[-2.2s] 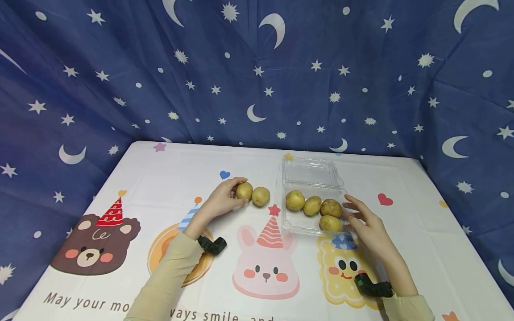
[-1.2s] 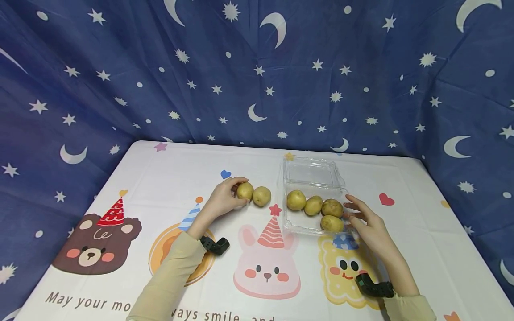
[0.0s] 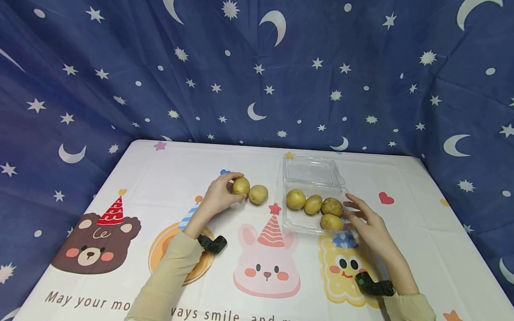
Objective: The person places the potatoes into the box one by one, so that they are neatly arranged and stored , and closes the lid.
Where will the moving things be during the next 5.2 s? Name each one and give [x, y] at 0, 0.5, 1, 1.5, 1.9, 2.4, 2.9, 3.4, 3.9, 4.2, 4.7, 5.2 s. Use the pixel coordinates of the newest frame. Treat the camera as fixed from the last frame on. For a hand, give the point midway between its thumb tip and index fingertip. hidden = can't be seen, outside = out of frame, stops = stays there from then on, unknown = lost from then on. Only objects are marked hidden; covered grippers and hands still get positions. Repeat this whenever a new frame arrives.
yellow potato: [241, 186] [242, 184] [243, 183] [246, 183] [252, 185] [259, 189] [264, 192] [272, 195] [280, 198] [288, 201] [302, 206] [317, 212]
left hand: [243, 186] [244, 184] [246, 183] [250, 183] [255, 185] [262, 189] [267, 192] [274, 195] [283, 198] [291, 201] [305, 206] [320, 212]

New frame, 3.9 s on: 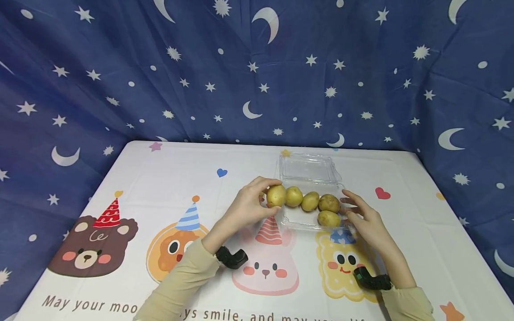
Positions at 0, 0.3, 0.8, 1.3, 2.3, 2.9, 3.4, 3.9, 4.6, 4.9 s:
yellow potato: [276, 196] [284, 199] [298, 204] [313, 209] [322, 213] [317, 213] stops
left hand: [279, 196] [287, 199] [302, 204] [316, 209] [326, 214] [322, 213] [322, 212] [324, 214] [320, 213] [319, 212]

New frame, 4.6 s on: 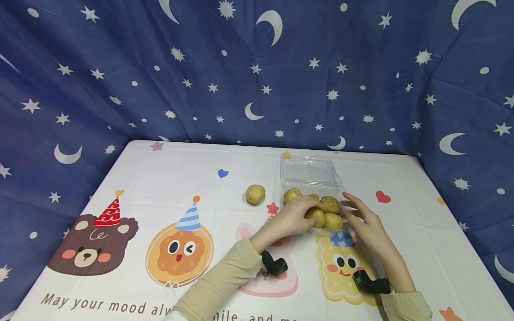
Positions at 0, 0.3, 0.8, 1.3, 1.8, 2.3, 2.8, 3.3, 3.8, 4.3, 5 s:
left hand: [321, 215] [320, 214] [320, 213] [321, 214] [322, 209] [321, 209] [315, 208] [299, 203] [288, 200] [276, 189] [261, 182]

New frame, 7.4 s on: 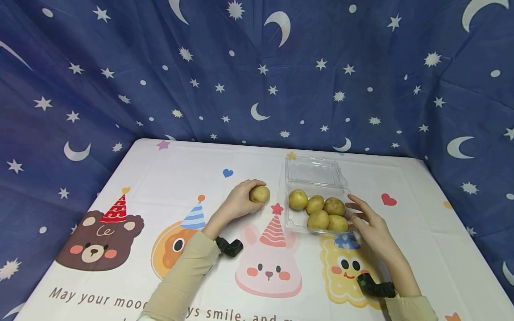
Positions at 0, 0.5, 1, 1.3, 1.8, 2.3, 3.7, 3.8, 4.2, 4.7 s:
yellow potato: [259, 194] [259, 194] [260, 194] [261, 193] [263, 191] [267, 190] [285, 204] [286, 205] stops
left hand: [264, 195] [264, 195] [264, 194] [264, 194] [266, 192] [270, 191] [289, 204] [289, 206] stops

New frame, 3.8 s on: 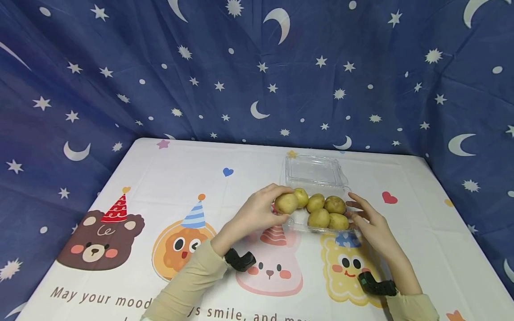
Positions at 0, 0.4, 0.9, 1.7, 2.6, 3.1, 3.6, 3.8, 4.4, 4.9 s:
yellow potato: [287, 203] [289, 207] [289, 204] [294, 206] [302, 211] [303, 213] stops
left hand: [290, 204] [292, 207] [293, 205] [297, 206] [306, 212] [307, 213] [305, 213] [304, 214] [303, 213] [299, 204]

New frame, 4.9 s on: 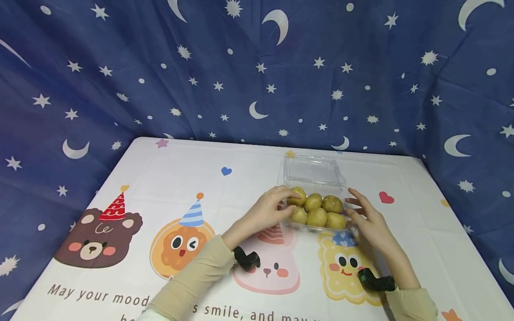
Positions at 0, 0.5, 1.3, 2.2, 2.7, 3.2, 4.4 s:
clear plastic box's hinged lid: [312, 169] [312, 169] [312, 169] [314, 161] [318, 157] [322, 158] [324, 182]
left hand: [297, 203] [287, 186] [284, 175] [285, 169] [286, 165] [287, 162] [289, 179]
right hand: [348, 198] [355, 190] [341, 181] [342, 175] [345, 171] [352, 167] [367, 185]

